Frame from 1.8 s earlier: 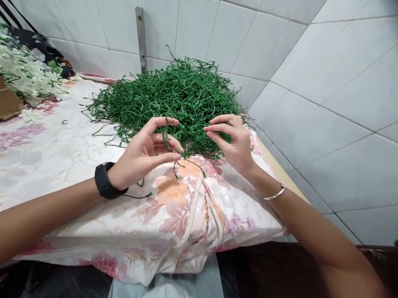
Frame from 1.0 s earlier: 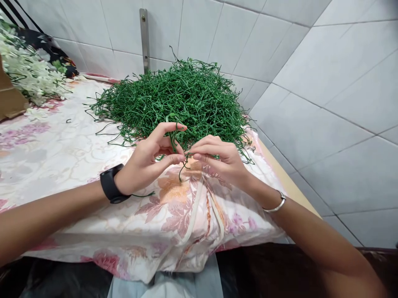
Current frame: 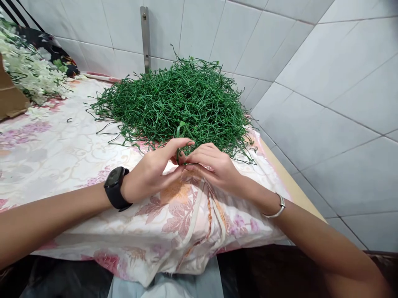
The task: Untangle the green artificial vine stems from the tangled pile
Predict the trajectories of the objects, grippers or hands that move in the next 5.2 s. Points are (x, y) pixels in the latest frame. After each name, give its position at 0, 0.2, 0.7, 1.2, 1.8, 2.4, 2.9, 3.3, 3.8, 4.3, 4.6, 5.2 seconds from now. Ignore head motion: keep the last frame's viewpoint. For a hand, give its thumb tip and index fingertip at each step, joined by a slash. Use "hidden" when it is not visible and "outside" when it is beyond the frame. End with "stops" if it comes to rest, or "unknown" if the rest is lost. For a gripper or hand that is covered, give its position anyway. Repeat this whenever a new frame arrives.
small green vine sprig: (179, 149) (181, 150) (180, 156) (179, 148) (178, 157) (185, 166) (180, 149) (194, 152) (192, 130) (182, 114) (169, 108) (102, 37)
thin bent green stem piece: hidden hidden hidden hidden hidden hidden hidden (170, 177) (148, 171) stops
left hand: (184, 167)/(193, 142) (185, 168)/(194, 145) (187, 171)/(198, 148) (188, 165)/(194, 139) (180, 173)/(195, 149) (182, 179)/(196, 157) (183, 148)/(187, 120) (186, 165)/(201, 131) (174, 132)/(176, 110) (156, 103)/(156, 81) (141, 89)/(138, 66) (90, 42)/(78, 31)
right hand: (189, 168)/(185, 164) (190, 170)/(186, 166) (191, 169)/(185, 171) (193, 164)/(190, 168) (190, 178)/(188, 177) (201, 176)/(189, 171) (212, 141)/(207, 121) (206, 154)/(195, 136) (223, 131)/(216, 120) (238, 126)/(219, 113) (218, 150)/(207, 130) (230, 129)/(224, 126)

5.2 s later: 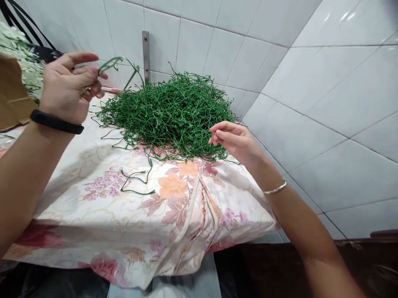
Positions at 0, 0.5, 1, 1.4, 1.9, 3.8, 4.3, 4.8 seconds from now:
small green vine sprig: (117, 63) (159, 89) (163, 85) (181, 88) (231, 32) (102, 73) hidden hidden
left hand: (108, 67)/(98, 59) (137, 92)/(139, 78) (126, 90)/(131, 79) (123, 98)/(128, 89) (101, 85)/(105, 88) (120, 120)/(119, 112) (114, 108)/(113, 98) (124, 120)/(122, 113)
right hand: (218, 133)/(214, 131) (185, 141)/(179, 107) (217, 75)/(209, 95) (241, 88)/(234, 99) (248, 38)/(246, 38) (105, 73)/(108, 76) (110, 85)/(116, 86) (114, 82)/(117, 82)

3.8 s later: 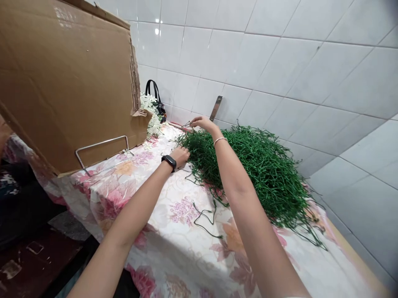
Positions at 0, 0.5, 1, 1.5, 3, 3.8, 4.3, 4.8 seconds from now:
bunch of budded green vine stems: hidden hidden (189, 134) (210, 114) (206, 122) (208, 116) (212, 116) (216, 116)
left hand: (189, 158)/(189, 152) (188, 150)/(189, 142) (191, 158)/(189, 153) (189, 159)/(189, 154) (202, 142)/(191, 137) (183, 128)/(180, 126) (180, 124)/(178, 125) (179, 117)/(174, 119)
right hand: (190, 126)/(189, 126) (192, 134)/(193, 134) (188, 128)/(189, 127) (215, 101)/(212, 100) (218, 116)/(220, 114) (230, 101)/(227, 105) (251, 89)/(252, 91) unknown

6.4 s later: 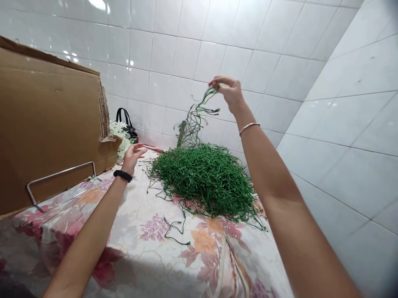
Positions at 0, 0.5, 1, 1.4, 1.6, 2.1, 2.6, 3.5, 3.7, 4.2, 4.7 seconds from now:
bunch of budded green vine stems: hidden (227, 129) (220, 190) (225, 173) (220, 173) (205, 159) (198, 158) (222, 168) (225, 169) (220, 161) (219, 161)
left hand: (147, 149)/(144, 144) (165, 147)/(168, 146) (217, 193)/(220, 191) (197, 171)/(196, 166) (199, 170)/(199, 169) (195, 152)/(192, 152) (196, 155)/(188, 151) (218, 161)/(216, 162) (221, 161)/(218, 162) (210, 152)/(208, 153) (211, 152)/(209, 152)

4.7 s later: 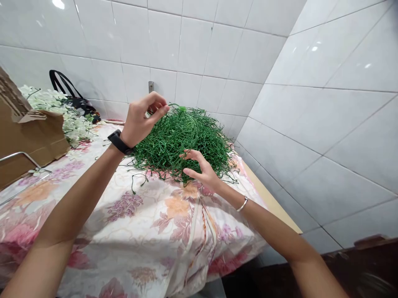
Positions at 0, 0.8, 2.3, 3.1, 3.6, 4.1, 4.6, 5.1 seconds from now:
bunch of budded green vine stems: (183, 120) (192, 139) (185, 160) (184, 178) (183, 172) (181, 175) (181, 172) (183, 175)
left hand: (170, 109)/(169, 109) (181, 123)/(179, 125) (192, 152)/(193, 152) (184, 183)/(188, 176) (186, 165)/(187, 161) (189, 169)/(179, 167) (184, 173)/(183, 168) (185, 171)/(188, 168)
right hand: (185, 170)/(186, 152) (193, 164)/(190, 162) (200, 156)/(196, 150) (196, 166)/(197, 170) (194, 168)/(191, 161) (190, 171)/(188, 169) (189, 171)/(187, 171) (191, 168)/(189, 170)

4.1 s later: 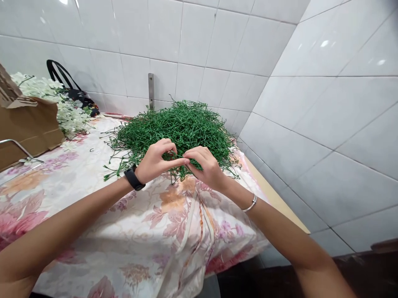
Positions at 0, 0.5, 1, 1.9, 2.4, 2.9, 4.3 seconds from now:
left hand: (186, 160)/(176, 158) (182, 164)/(180, 159) (183, 163)/(185, 160) (182, 161)/(185, 158) (179, 154)/(182, 148) (179, 152)/(180, 145) (181, 162)/(178, 161)

